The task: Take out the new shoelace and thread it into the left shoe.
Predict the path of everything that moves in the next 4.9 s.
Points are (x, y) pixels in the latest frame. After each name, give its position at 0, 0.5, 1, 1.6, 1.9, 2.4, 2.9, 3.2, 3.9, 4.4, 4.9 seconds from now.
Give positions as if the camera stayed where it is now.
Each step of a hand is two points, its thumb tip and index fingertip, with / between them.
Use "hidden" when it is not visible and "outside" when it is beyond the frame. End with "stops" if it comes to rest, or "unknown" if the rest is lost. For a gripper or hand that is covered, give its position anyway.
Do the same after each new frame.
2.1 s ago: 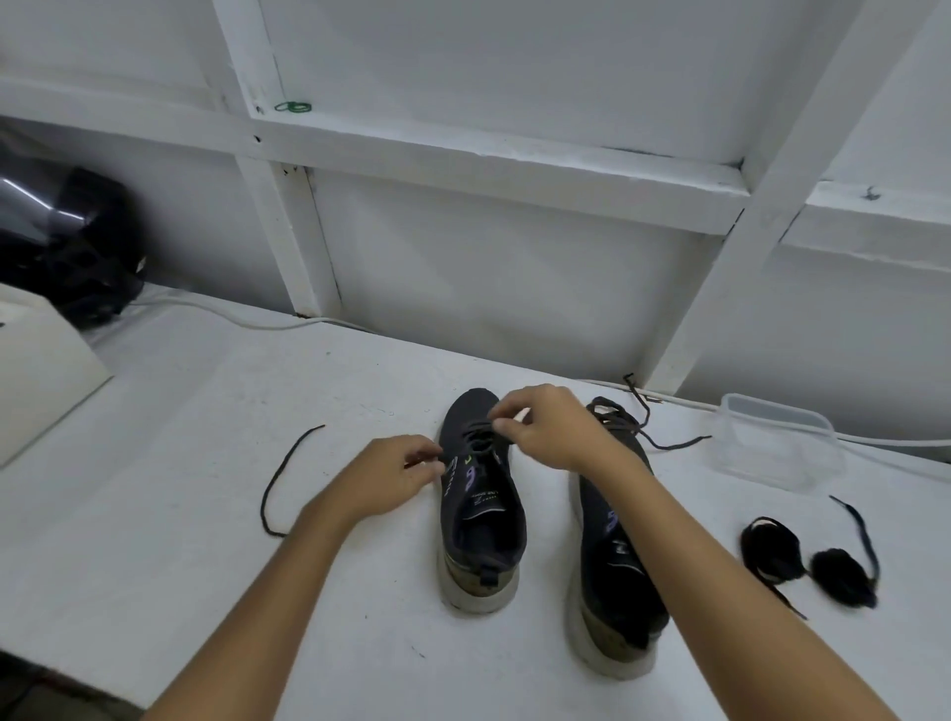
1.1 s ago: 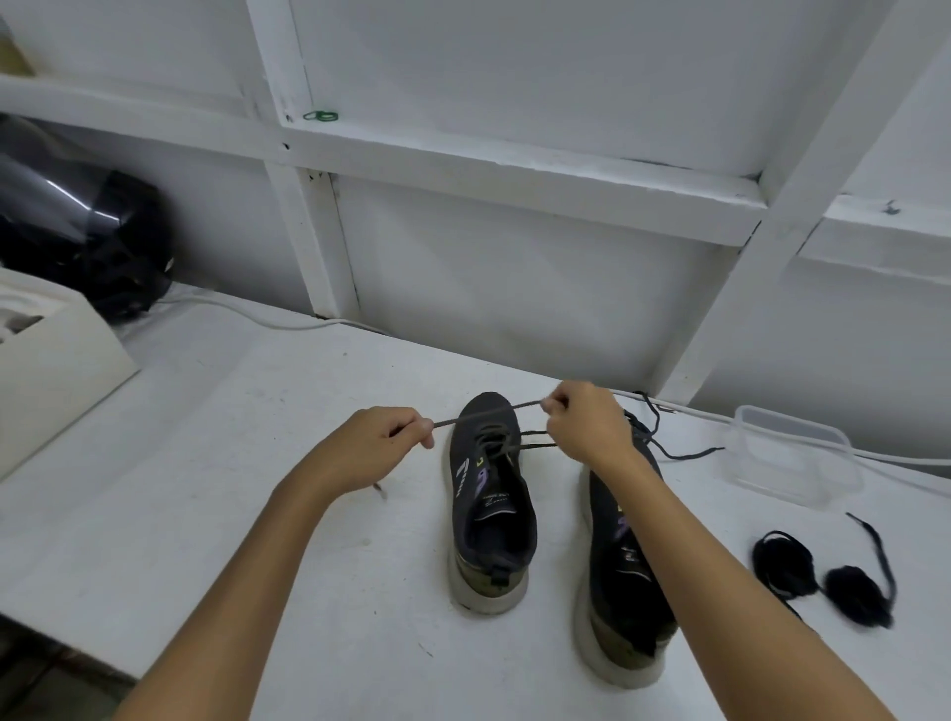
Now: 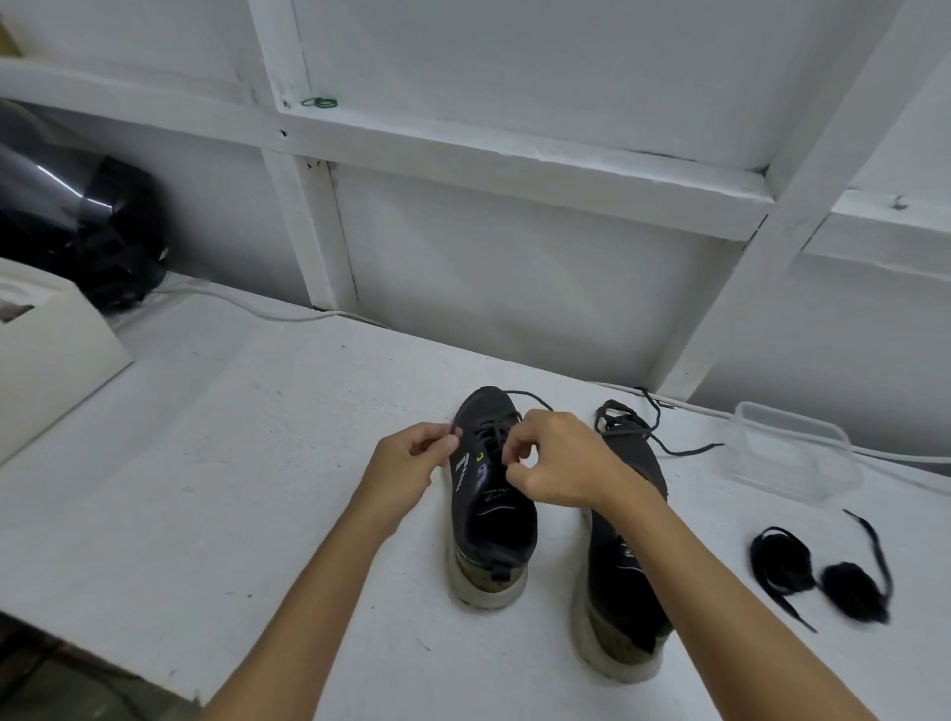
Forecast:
dark gray sneaker: (492, 497) (490, 497) (483, 497) (465, 497) (471, 494) (474, 497) stops
dark shoelace: (502, 416) (505, 425) (506, 427) (489, 437) (487, 436) (490, 446) (491, 426) (478, 441) (492, 440) (501, 436) (462, 398)
left hand: (452, 437)/(459, 429) (460, 457)/(464, 453) (461, 455)/(469, 448) (446, 447)/(432, 491) (502, 492)/(490, 468) (487, 482)/(480, 462) (485, 484)/(477, 469) (487, 483)/(479, 471) (486, 483)/(479, 472) (486, 484)/(477, 459) (497, 492)/(427, 425)
right hand: (513, 466)/(507, 469) (476, 461)/(471, 459) (474, 459)/(469, 456) (507, 424)/(499, 437) (511, 412)/(502, 426) (492, 463)/(497, 469) (521, 382)/(504, 393) (484, 449)/(496, 444) (487, 448)/(518, 441) (501, 403)/(511, 426) (503, 394)/(489, 357)

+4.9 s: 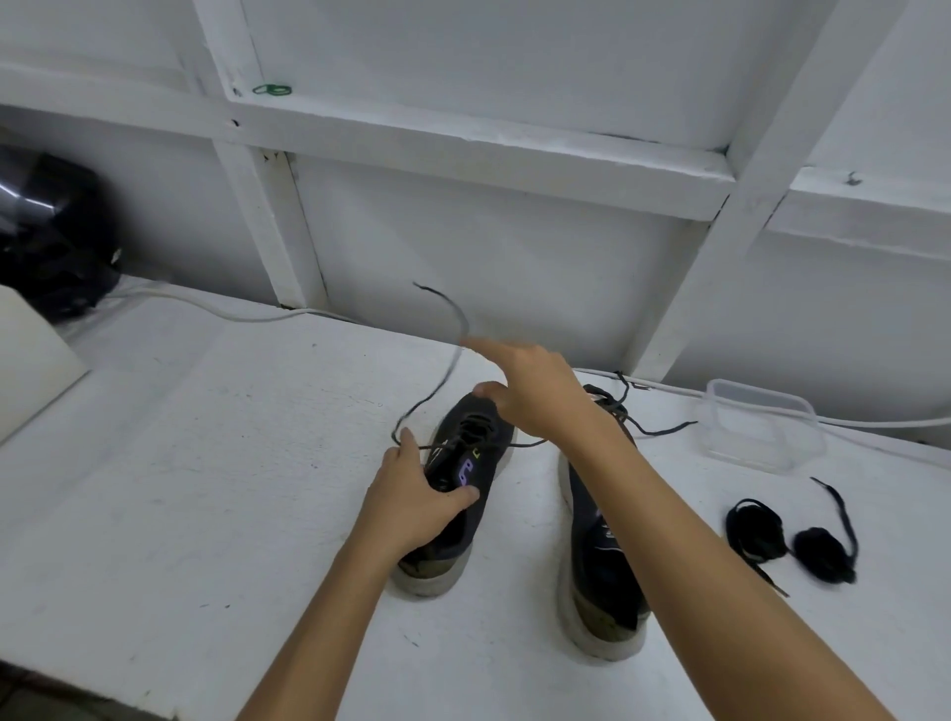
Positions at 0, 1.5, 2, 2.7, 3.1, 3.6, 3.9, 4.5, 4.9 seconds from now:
dark shoelace: (437, 391) (474, 374) (508, 388) (450, 380) (477, 409) (468, 417) stops
left hand: (477, 483)/(403, 421) (460, 385)/(457, 348) (504, 386)/(512, 384) (386, 358)/(396, 364) (457, 431)/(455, 444) (470, 456)/(479, 466) (463, 455)/(479, 462) (464, 462)/(475, 461) (455, 428)/(465, 438)
right hand: (478, 384)/(463, 348) (541, 386)/(541, 408) (515, 377)/(516, 397) (557, 415)/(541, 431) (526, 419)/(521, 421) (494, 453)/(487, 444) (493, 453)/(488, 445) (486, 454)/(473, 463) (490, 453)/(500, 459)

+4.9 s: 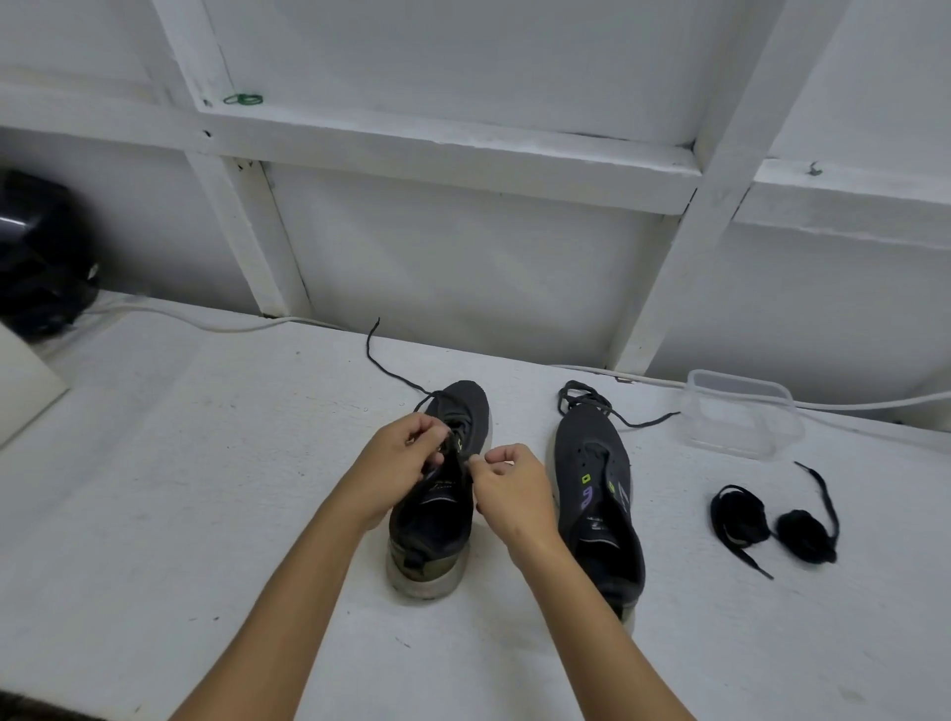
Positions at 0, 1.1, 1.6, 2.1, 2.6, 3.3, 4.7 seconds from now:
dark gray sneaker: (438, 491) (448, 490) (449, 486) (445, 486) (443, 489) (453, 482) (464, 479)
dark shoelace: (449, 416) (439, 416) (463, 438) (457, 426) (457, 424) (428, 420) (401, 504)
left hand: (438, 428)/(449, 438) (493, 481)/(465, 474) (484, 477)/(456, 463) (475, 459)/(457, 438) (448, 434)/(449, 438) (390, 397)/(400, 404) (385, 416)/(388, 421)
right hand: (475, 452)/(485, 457) (467, 437)/(461, 445) (504, 399)/(498, 415) (475, 415)/(476, 445) (452, 446)/(465, 460) (457, 476)/(472, 478) (462, 461)/(487, 490)

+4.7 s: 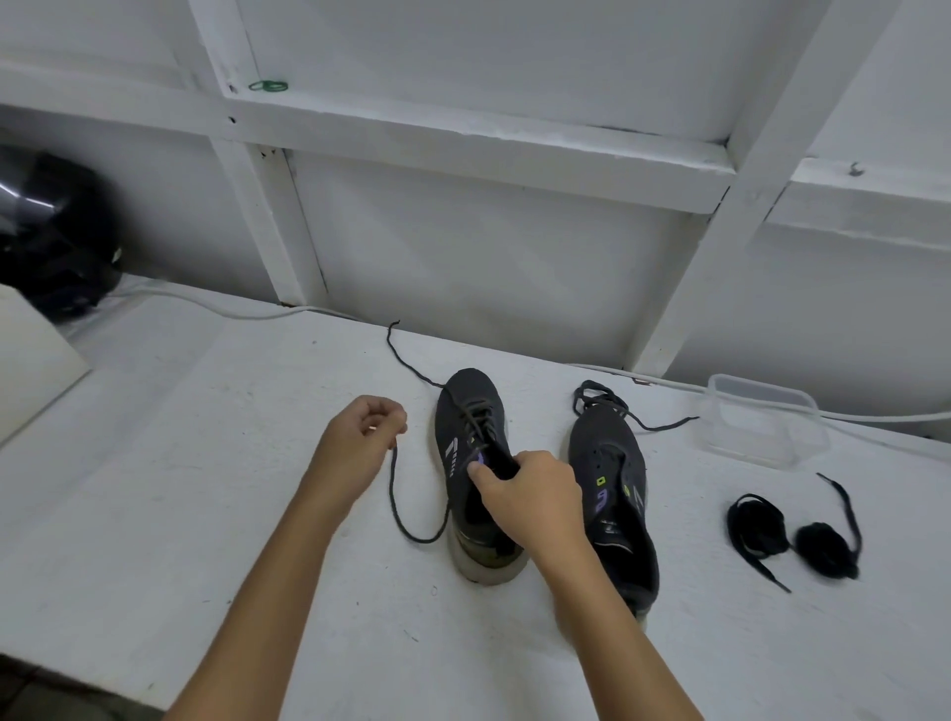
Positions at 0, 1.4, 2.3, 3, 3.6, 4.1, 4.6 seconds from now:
dark shoelace: (413, 498) (513, 419) (495, 408) (477, 416) (483, 376) (463, 405) (471, 422)
left hand: (399, 409)/(403, 415) (484, 389)/(467, 412) (469, 401)/(466, 416) (416, 373)/(416, 390) (381, 434)/(397, 438) (417, 422)/(427, 420) (449, 450)/(453, 442)
right hand: (476, 458)/(500, 488) (563, 355)/(545, 351) (499, 369)/(488, 392) (517, 390)/(536, 384) (538, 352)/(529, 364) (500, 442)/(476, 432) (479, 453)/(472, 443)

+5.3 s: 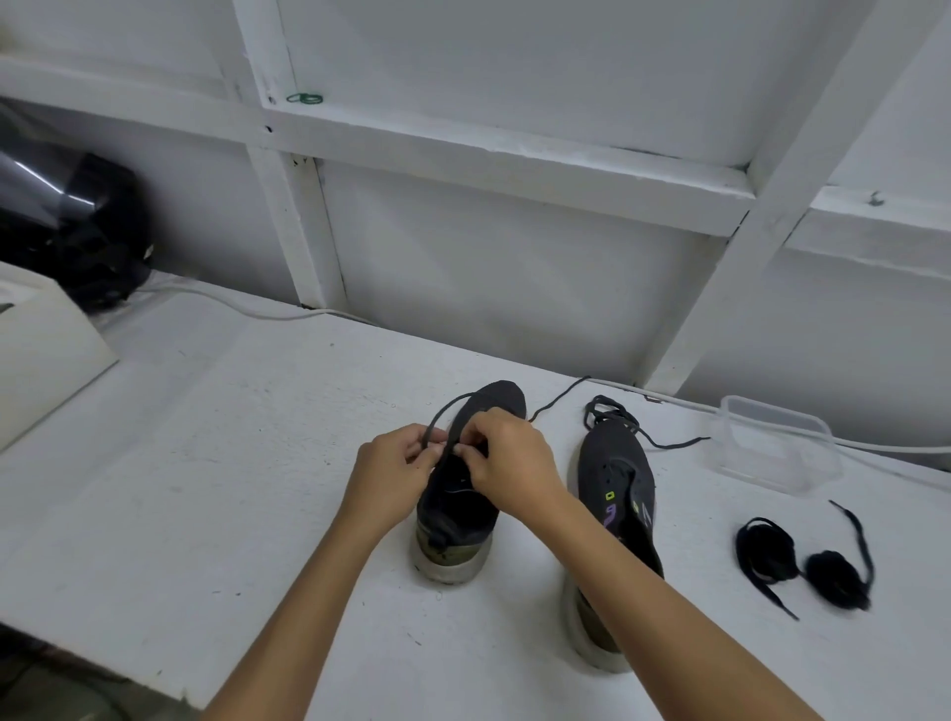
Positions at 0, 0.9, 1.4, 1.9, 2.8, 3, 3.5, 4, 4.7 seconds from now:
dark shoelace: (453, 409) (501, 414) (500, 439) (491, 435) (497, 440) (495, 441) (496, 459) stops
left hand: (438, 443)/(446, 437) (511, 476)/(475, 431) (494, 481)/(472, 443) (493, 483)/(455, 447) (503, 482)/(463, 417) (503, 482)/(462, 419) (500, 481)/(457, 420) (500, 478)/(463, 416) (488, 468)/(484, 468)
right hand: (457, 445)/(465, 443) (541, 364)/(532, 380) (520, 403)/(521, 423) (504, 453)/(505, 465) (503, 404)/(497, 403) (511, 426)/(494, 409) (522, 466)/(522, 483) (520, 461)/(513, 456) (495, 465)/(500, 469)

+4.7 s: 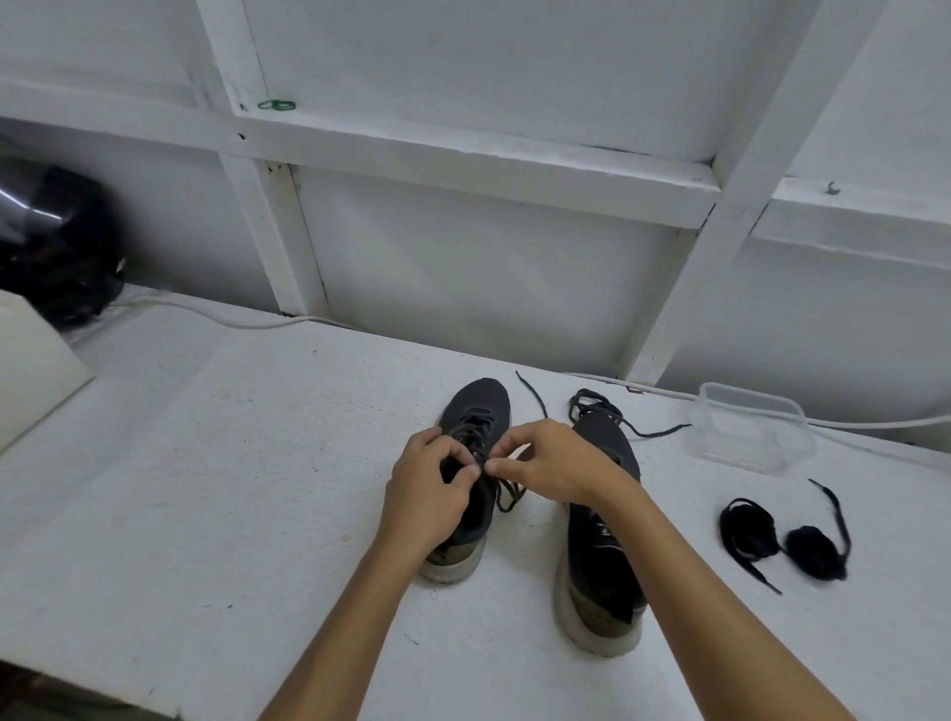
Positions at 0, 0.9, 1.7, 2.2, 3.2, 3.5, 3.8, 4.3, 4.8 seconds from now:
dark shoelace: (480, 449) (474, 439) (450, 437) (448, 442) (486, 417) (494, 390) (443, 377) (491, 393) (476, 376)
left hand: (477, 465)/(473, 464) (490, 475)/(451, 443) (403, 429)/(410, 444) (376, 474)/(394, 464) (444, 449)/(437, 434) (504, 400)/(507, 402) (381, 382)/(404, 393) (481, 404)/(488, 381) (454, 399)/(445, 409)
right hand: (484, 461)/(488, 464) (492, 425)/(494, 458) (516, 421)/(488, 412) (496, 440)/(478, 418) (534, 372)/(549, 385) (509, 366)/(528, 384) (563, 373)/(555, 388) (524, 394)/(508, 403) (529, 404)/(515, 405)

